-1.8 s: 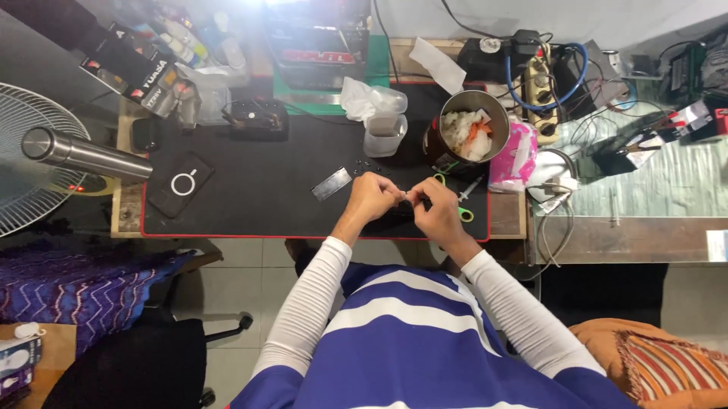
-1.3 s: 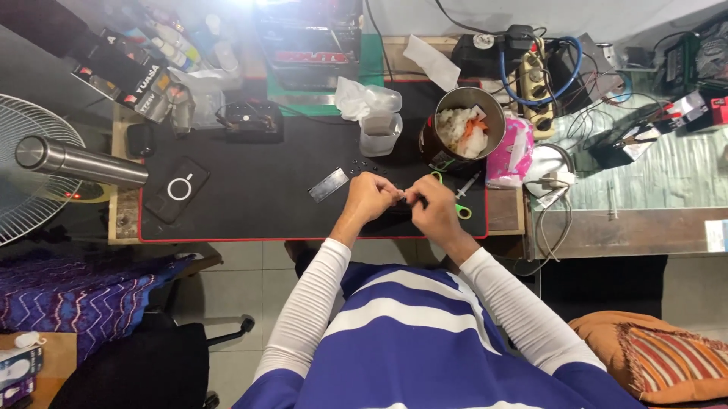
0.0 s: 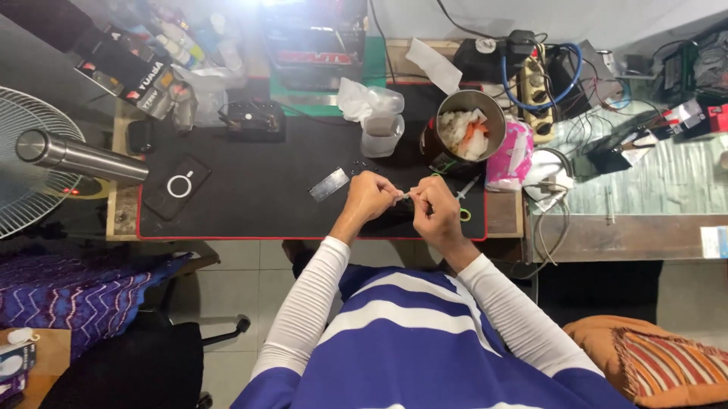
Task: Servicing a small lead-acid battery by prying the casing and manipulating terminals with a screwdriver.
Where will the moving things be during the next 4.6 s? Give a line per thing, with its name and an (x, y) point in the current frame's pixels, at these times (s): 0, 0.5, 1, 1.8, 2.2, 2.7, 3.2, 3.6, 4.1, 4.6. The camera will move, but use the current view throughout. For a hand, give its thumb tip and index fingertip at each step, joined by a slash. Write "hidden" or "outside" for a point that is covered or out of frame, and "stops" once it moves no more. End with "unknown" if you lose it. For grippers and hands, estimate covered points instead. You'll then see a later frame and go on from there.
right hand: (410, 190)/(427, 215) (411, 191)/(412, 182) (411, 193)/(412, 196) stops

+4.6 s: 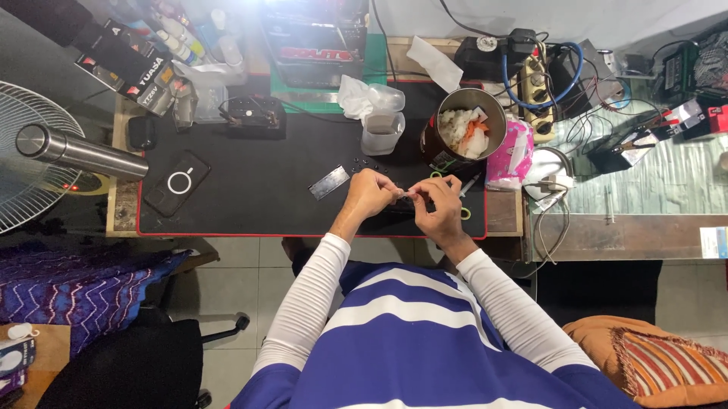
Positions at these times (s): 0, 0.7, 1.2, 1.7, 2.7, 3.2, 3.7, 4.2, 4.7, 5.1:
small clear plastic syringe: (406, 194) (404, 194) (406, 193) (407, 193) (482, 178) (485, 162) (477, 159) (490, 156) (484, 146) (474, 150)
left hand: (397, 193)/(400, 196) (396, 193)/(400, 197) (399, 193)/(402, 195) (401, 193)/(402, 195) (477, 175)/(475, 178) (480, 170)/(478, 173) (475, 165)/(473, 169) (485, 161)/(484, 165) (480, 154)/(480, 157) (475, 153)/(477, 155)
right hand: (409, 191)/(411, 193) (408, 192)/(411, 194) (427, 189)/(441, 170) (429, 191)/(426, 176) (484, 218)/(479, 157) (475, 195)/(477, 162) (472, 179)/(472, 161) (479, 173)/(480, 160) (476, 161)/(477, 152) (476, 156)/(474, 150)

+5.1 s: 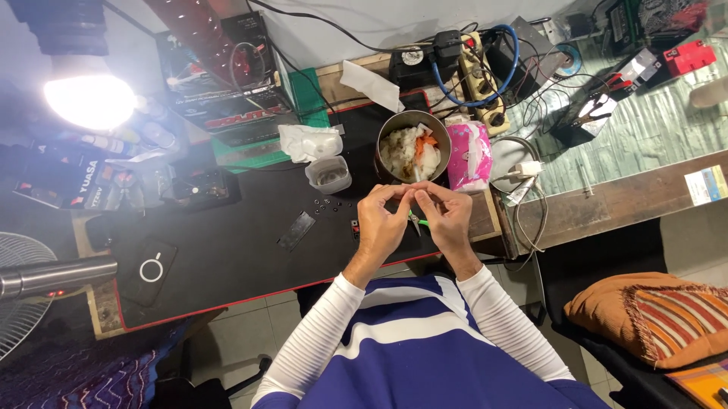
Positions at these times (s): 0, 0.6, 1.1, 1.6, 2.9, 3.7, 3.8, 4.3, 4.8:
small clear plastic syringe: (412, 187) (415, 205) (428, 212) (423, 201) (428, 197) (422, 193) (415, 193) (418, 237) (397, 265)
left hand: (412, 192)/(415, 193) (410, 213)/(411, 213) (431, 248)/(439, 249) (424, 233)/(434, 231) (423, 217)/(432, 208) (417, 222)/(428, 211) (416, 220)/(427, 211) (417, 294)/(420, 294) (406, 304)/(409, 302)
right hand: (416, 193)/(412, 186) (416, 182)/(406, 191) (423, 177)/(418, 194) (421, 182)/(415, 195) (430, 178)/(421, 188) (425, 165)/(416, 175) (412, 182)/(407, 194) (418, 213)/(410, 226) (407, 301)/(400, 246)

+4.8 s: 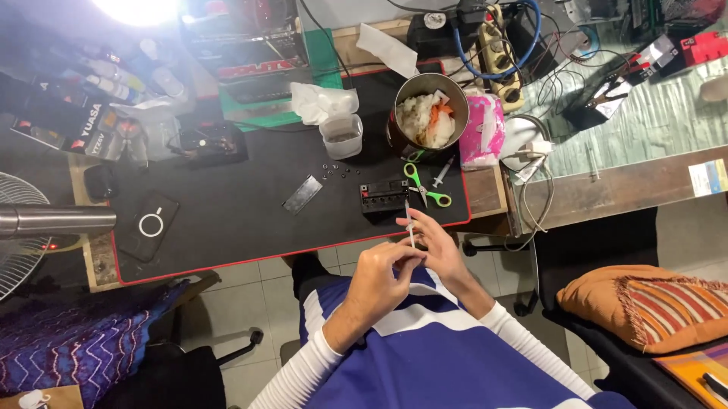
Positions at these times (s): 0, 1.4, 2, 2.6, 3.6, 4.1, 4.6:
small clear plastic syringe: (409, 223) (423, 210) (421, 206) (419, 191) (411, 192) stops
left hand: (418, 259)/(421, 257) (404, 237)/(405, 224) (401, 233)/(402, 223) (398, 234)/(396, 223) (392, 224)/(386, 206) (406, 207)/(399, 192) (409, 197)/(403, 197)
right hand: (416, 260)/(412, 208) (439, 225)/(426, 207) (438, 212)/(424, 202) (436, 179)/(418, 187) (418, 179)/(408, 187) (414, 181)/(409, 190) (417, 191)/(418, 178)

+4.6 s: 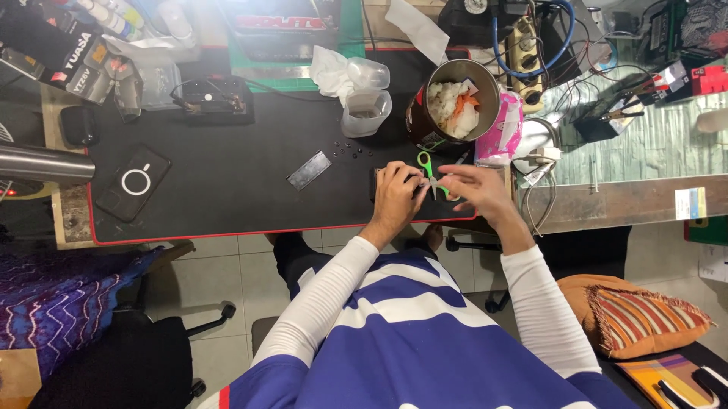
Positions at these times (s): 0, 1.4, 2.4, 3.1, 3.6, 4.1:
right hand: (443, 182)/(442, 168) (452, 176)/(446, 185) (439, 179)/(437, 186) (437, 178)/(435, 186) (451, 173)/(448, 184) (454, 180)/(457, 193)

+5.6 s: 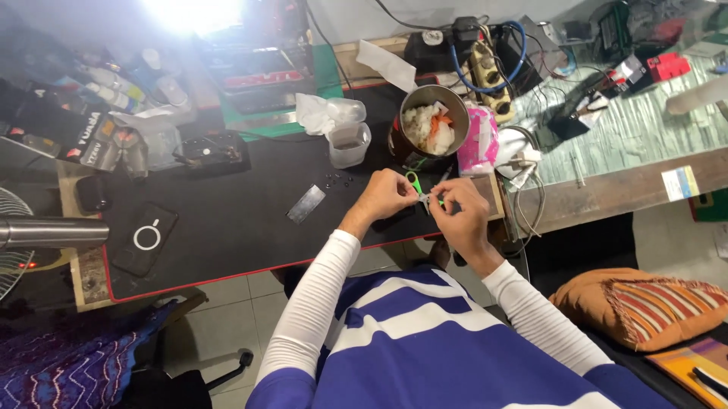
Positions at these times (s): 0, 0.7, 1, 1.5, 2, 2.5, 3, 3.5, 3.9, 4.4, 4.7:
left hand: (418, 199)/(414, 198) (419, 200)/(415, 199) (418, 198)/(426, 199) (424, 200)/(427, 204) (425, 200)/(427, 202) (423, 201)/(425, 205) (425, 200)/(426, 204) (423, 201)/(423, 207) (424, 202)/(425, 207) (425, 200)/(429, 205) (424, 201)/(429, 202)
right hand: (435, 191)/(450, 217) (433, 196)/(448, 220) (432, 195)/(447, 218) (432, 193)/(450, 220) (435, 192)/(450, 223) (434, 199)/(444, 223) (435, 193)/(441, 213) (433, 196)/(438, 211) (434, 196)/(437, 211) (444, 190)/(453, 193) (431, 198)/(435, 187)

